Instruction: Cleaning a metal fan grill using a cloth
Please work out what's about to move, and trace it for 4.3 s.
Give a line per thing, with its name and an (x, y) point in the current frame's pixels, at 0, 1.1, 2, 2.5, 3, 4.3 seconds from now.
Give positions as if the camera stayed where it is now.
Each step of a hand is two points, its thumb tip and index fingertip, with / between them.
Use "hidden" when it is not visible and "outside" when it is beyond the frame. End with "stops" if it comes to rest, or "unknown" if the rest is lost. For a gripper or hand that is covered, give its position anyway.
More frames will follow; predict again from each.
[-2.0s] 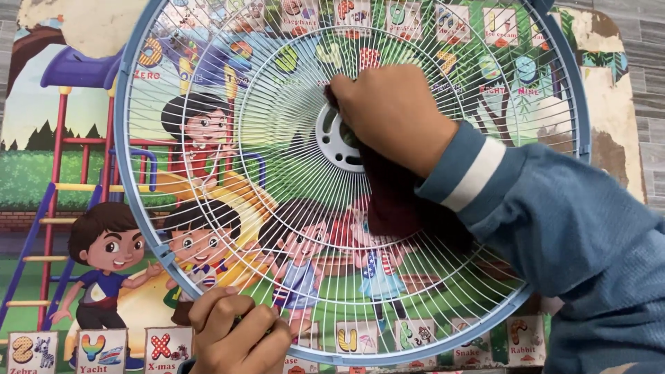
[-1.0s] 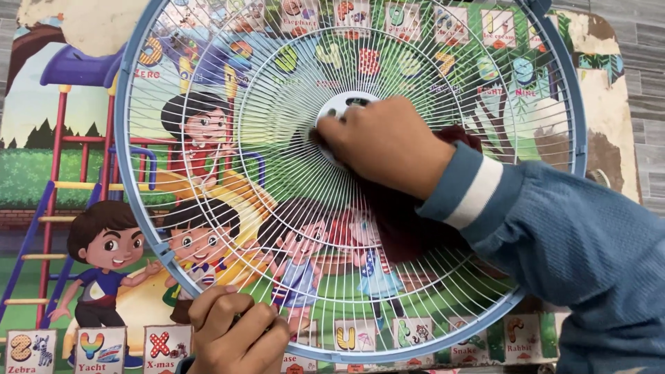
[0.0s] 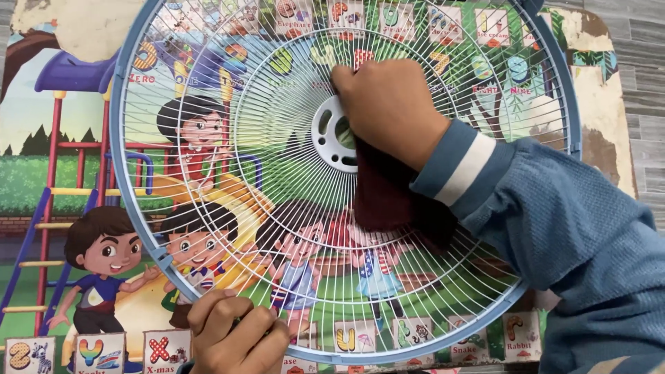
dark maroon cloth: (393, 194) (409, 220) (399, 201) (401, 196) (407, 201) (432, 192)
right hand: (343, 81)/(361, 86) (325, 151)/(331, 135) (337, 101)/(360, 96) (351, 95)/(368, 86) (359, 106)/(360, 91) (358, 108)/(367, 93)

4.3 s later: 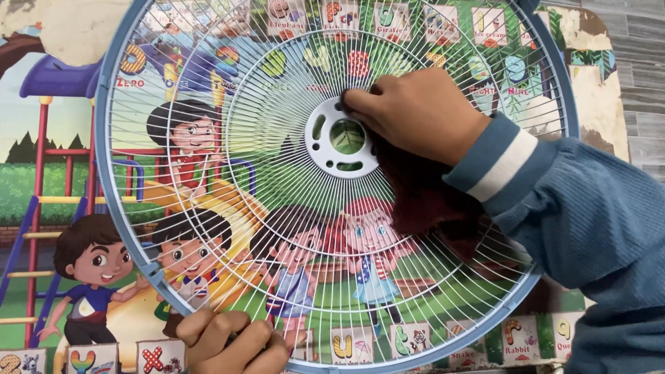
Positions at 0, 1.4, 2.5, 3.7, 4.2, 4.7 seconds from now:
dark maroon cloth: (428, 195) (396, 209) (380, 221) (379, 214) (380, 216) (388, 222)
right hand: (352, 112)/(362, 97) (355, 99)/(376, 95) (319, 133)/(330, 121) (324, 117)/(328, 102) (341, 105)/(347, 98) (331, 129)/(345, 122)

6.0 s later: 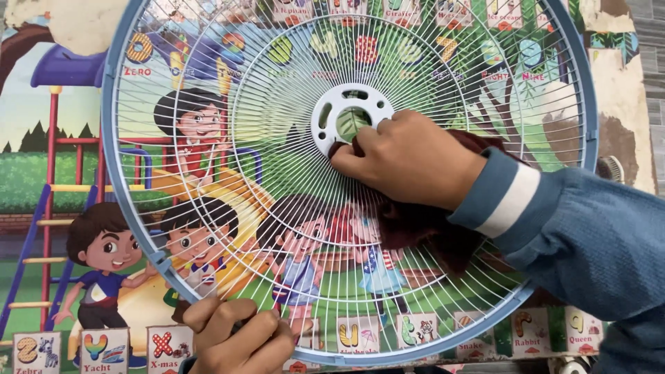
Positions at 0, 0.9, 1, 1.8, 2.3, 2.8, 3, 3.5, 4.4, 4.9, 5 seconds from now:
dark maroon cloth: (431, 223) (444, 201) (444, 212) (426, 198) (407, 209) (408, 209) (411, 212) (419, 235) (435, 243) (448, 285) (450, 293)
left hand: (298, 317)/(283, 333) (297, 319)/(283, 335) (295, 319)/(285, 336) (289, 326)/(281, 341) (282, 318)/(272, 346) (289, 323)/(276, 342) (292, 328)/(279, 342) (287, 322)/(274, 342) (291, 325)/(284, 329) (296, 332)/(293, 331) (301, 327)/(299, 331)
right hand: (357, 157)/(350, 147) (389, 104)/(406, 98) (379, 143)/(384, 131) (348, 111)/(350, 96) (319, 132)/(325, 119) (321, 132)/(330, 118) (338, 137)/(344, 117) (363, 142)/(373, 139) (423, 227)/(414, 166) unknown

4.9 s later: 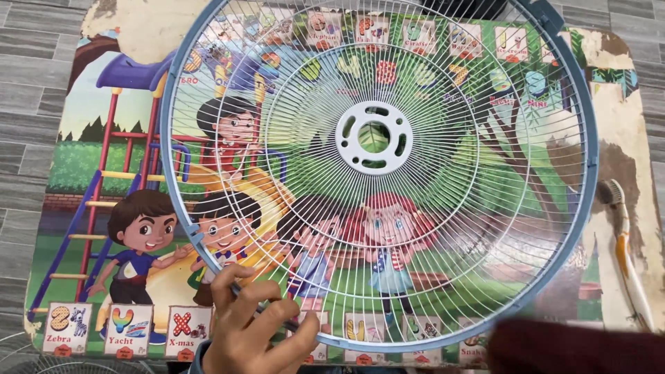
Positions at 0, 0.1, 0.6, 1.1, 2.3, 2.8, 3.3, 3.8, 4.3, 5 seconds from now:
round wire fan grill with blue rim: (373, 137) (373, 142) (380, 143) (382, 148) (380, 147) (376, 153) (382, 145) (374, 148) (373, 139) (352, 132)
dark maroon cloth: (458, 287) (460, 295) (469, 330) (497, 323) (497, 322) (519, 310) (518, 302) (493, 322) (501, 300) (446, 301)
left hand: (313, 323)/(311, 321) (317, 319)/(316, 322) (382, 333)/(383, 335) (364, 336)/(361, 346) (323, 330)/(309, 341) (275, 320)/(270, 323) (251, 305)/(285, 307) (358, 350)/(350, 348) (328, 335)/(324, 338) (296, 324)/(298, 322)

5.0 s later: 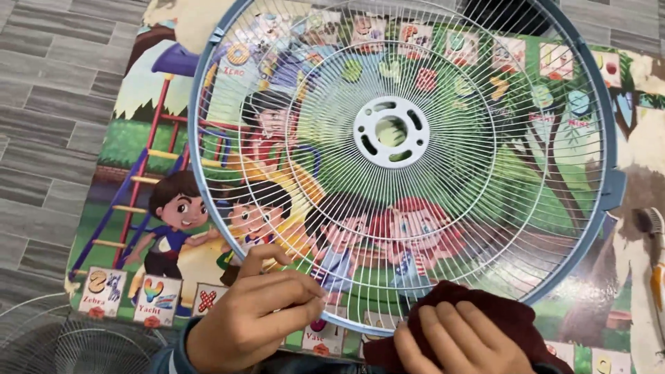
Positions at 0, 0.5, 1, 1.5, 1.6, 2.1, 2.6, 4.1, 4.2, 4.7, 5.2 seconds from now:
round wire fan grill with blue rim: (391, 132) (390, 132) (391, 145) (395, 145) (398, 144) (397, 137) (396, 134) (399, 137) (406, 139) (402, 138) (417, 138)
dark maroon cloth: (473, 317) (526, 300) (520, 321) (512, 323) (514, 323) (519, 324) (516, 315) (528, 314) (529, 318) (507, 326) (553, 326)
left hand: (316, 315)/(318, 313) (294, 302)/(278, 318) (375, 347)/(371, 344) (384, 341)/(382, 347) (380, 342)/(378, 345) (261, 277)/(248, 279) (267, 273)/(263, 269) (226, 234)/(229, 225) (238, 240)/(238, 230) (371, 332)/(364, 325) (358, 351)/(351, 334)
right hand: (412, 339)/(404, 323) (520, 326)/(513, 317) (479, 356)/(472, 346) (474, 361)/(462, 348) (475, 360)/(464, 350) (479, 359)/(466, 355) (478, 355)/(471, 344) (495, 348)/(494, 343) (488, 349)/(491, 349) (461, 361)/(469, 359) (553, 354)/(542, 335)

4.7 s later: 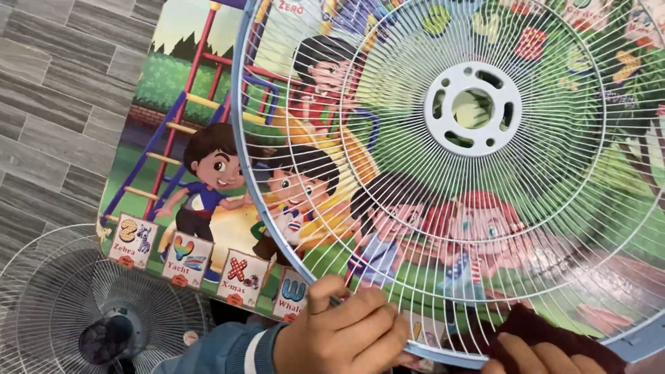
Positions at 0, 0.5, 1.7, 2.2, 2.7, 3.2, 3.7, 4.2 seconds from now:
round wire fan grill with blue rim: (473, 109) (490, 111) (481, 98) (488, 103) (496, 78) (477, 106) (503, 99) (502, 110)
dark maroon cloth: (556, 338) (607, 344) hidden hidden (620, 363) (626, 371) outside outside
left hand: (414, 333)/(406, 323) (399, 353)/(393, 333) (382, 300)/(385, 309) (375, 292)/(369, 309) (343, 308)/(342, 304) (324, 306)/(324, 302) (324, 276)/(320, 287) (307, 265)/(304, 279)
right hand: (493, 363)/(503, 363) (599, 372)/(590, 351) unknown

